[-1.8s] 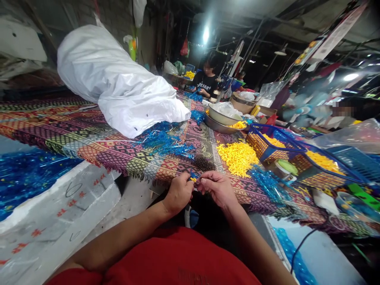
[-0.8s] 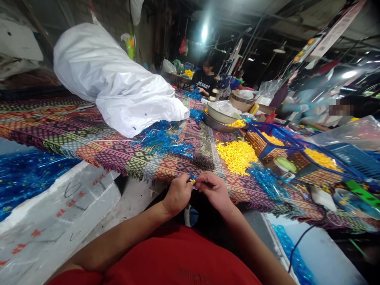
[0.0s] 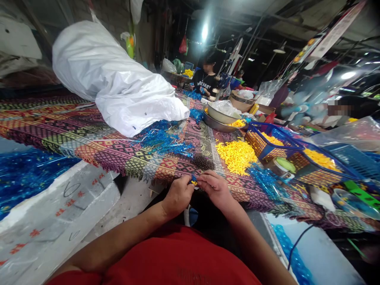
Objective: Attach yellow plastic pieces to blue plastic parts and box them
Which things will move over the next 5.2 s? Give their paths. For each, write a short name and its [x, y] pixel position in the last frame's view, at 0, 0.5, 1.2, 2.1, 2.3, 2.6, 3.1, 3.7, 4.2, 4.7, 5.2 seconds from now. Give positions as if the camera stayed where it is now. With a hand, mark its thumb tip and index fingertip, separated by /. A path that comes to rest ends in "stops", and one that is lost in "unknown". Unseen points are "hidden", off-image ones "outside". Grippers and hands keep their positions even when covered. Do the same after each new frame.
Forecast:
translucent blue plastic part: [194, 180] [194, 180] [194, 179] [197, 176] [191, 189] [191, 187] [188, 187] [195, 193] [197, 195] [199, 195] [200, 194]
left hand: [193, 185]/[195, 189] [194, 187]/[194, 190] [197, 185]/[197, 189] [199, 182]/[200, 184] [196, 178]/[199, 181] [196, 179]/[197, 181] unknown
right hand: [200, 181]/[195, 181] [202, 184]/[194, 179] [202, 183]/[195, 179] [204, 183]/[197, 181] [202, 181]/[196, 181] [199, 182]/[194, 183] [194, 180]/[189, 179] [258, 180]/[258, 180] [258, 181]/[255, 176] [245, 178]/[243, 173] [234, 176]/[232, 174]

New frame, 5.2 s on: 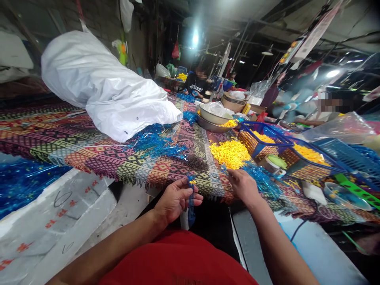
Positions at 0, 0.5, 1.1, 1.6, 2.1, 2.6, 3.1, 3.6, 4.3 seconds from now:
translucent blue plastic part: [229, 173] [198, 190] [195, 185] [194, 186] [193, 186] [193, 184] [191, 183] [186, 190] [192, 186]
left hand: [195, 190]/[194, 184] [193, 188]/[194, 179] [194, 191]/[198, 187] [194, 191]/[197, 195] [192, 190]/[196, 193] [192, 192]/[195, 196] [190, 187]/[196, 184] [186, 182]/[186, 170] [187, 190]/[192, 197]
right hand: [226, 176]/[225, 173] [197, 187]/[197, 177] [195, 188]/[196, 183] [193, 187]/[195, 185] [194, 186]/[196, 187] [194, 187]/[196, 188] [190, 185]/[195, 187] [186, 184]/[188, 186] [193, 180]/[196, 183]

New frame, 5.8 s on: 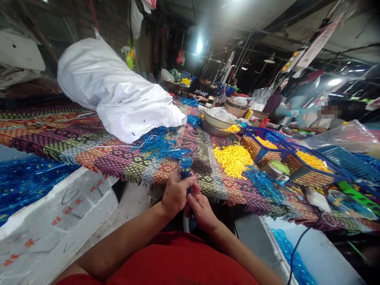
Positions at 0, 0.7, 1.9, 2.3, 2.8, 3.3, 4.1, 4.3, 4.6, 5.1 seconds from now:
translucent blue plastic part: [186, 180] [201, 189] [191, 189] [184, 187] [181, 190] hidden hidden hidden hidden hidden
translucent blue plastic part: [186, 178] [203, 189] [193, 189] [185, 188] [182, 190] hidden hidden hidden hidden hidden
translucent blue plastic part: hidden hidden hidden hidden hidden hidden hidden [165, 156] [184, 171] [190, 172]
left hand: [197, 177]/[193, 176] [199, 200]/[198, 201] [185, 193]/[189, 185] [190, 189]/[193, 183] [172, 190]/[172, 189] [114, 153]/[114, 154] [155, 152]/[153, 154] [162, 159]/[159, 160] [176, 174]/[176, 176] [185, 172]/[185, 174]
right hand: [186, 195]/[185, 208] [189, 192]/[192, 183] [201, 190]/[199, 181] [198, 191]/[196, 182] [187, 194]/[184, 184] [206, 183]/[204, 180] [235, 176]/[233, 177] [230, 173]/[229, 176] [227, 172]/[226, 174] [225, 174]/[222, 175]

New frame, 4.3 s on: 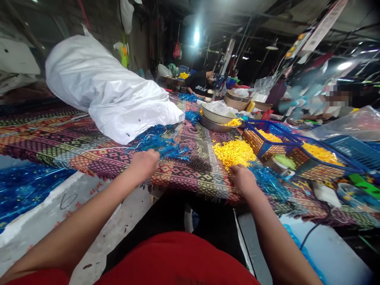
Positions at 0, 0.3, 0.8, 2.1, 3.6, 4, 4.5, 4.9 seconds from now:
translucent blue plastic part: [161, 156] [182, 171] [188, 171] [176, 194] [181, 191] [179, 192] stops
left hand: [157, 160]/[155, 161] [174, 174]/[174, 176] [182, 173]/[183, 174] [181, 187]/[181, 190] [187, 187]/[186, 193] [185, 188]/[183, 194] stops
right hand: [231, 171]/[230, 174] [228, 170]/[227, 171] [226, 172]/[223, 172] [229, 176]/[231, 181] [204, 182]/[199, 180] [208, 173]/[207, 176] [205, 173]/[204, 176] [206, 176]/[204, 179]

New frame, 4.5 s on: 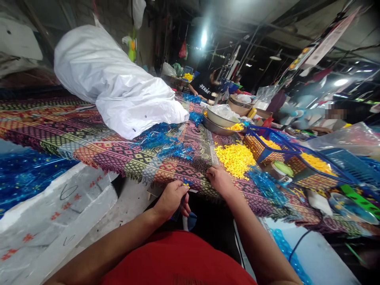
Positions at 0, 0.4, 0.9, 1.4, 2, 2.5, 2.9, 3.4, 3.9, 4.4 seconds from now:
translucent blue plastic part: [183, 192] [184, 191] [188, 184] [189, 184] [191, 186] [192, 187] [190, 186] stops
left hand: [190, 187]/[187, 193] [190, 186]/[187, 192] [192, 187]/[190, 193] [193, 190]/[191, 195] [192, 191]/[192, 199] [193, 194]/[191, 201] [191, 194]/[189, 200] [190, 193]/[190, 197] [189, 193]/[188, 198] [190, 194]/[188, 200]
right hand: [208, 174]/[207, 176] [209, 176]/[207, 179] [204, 180]/[203, 180] [198, 188]/[194, 189] [198, 189]/[194, 190] [197, 189]/[194, 189] [197, 188]/[192, 188] stops

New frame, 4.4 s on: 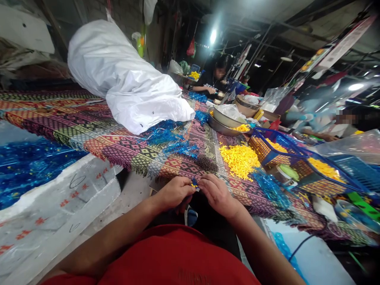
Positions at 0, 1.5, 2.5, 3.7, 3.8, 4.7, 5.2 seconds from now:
right hand: [203, 187]/[196, 184] [205, 187]/[199, 183] [224, 177]/[224, 177] [202, 185]/[197, 189] [202, 185]/[197, 188] [201, 186]/[195, 179] [202, 188]/[195, 186]

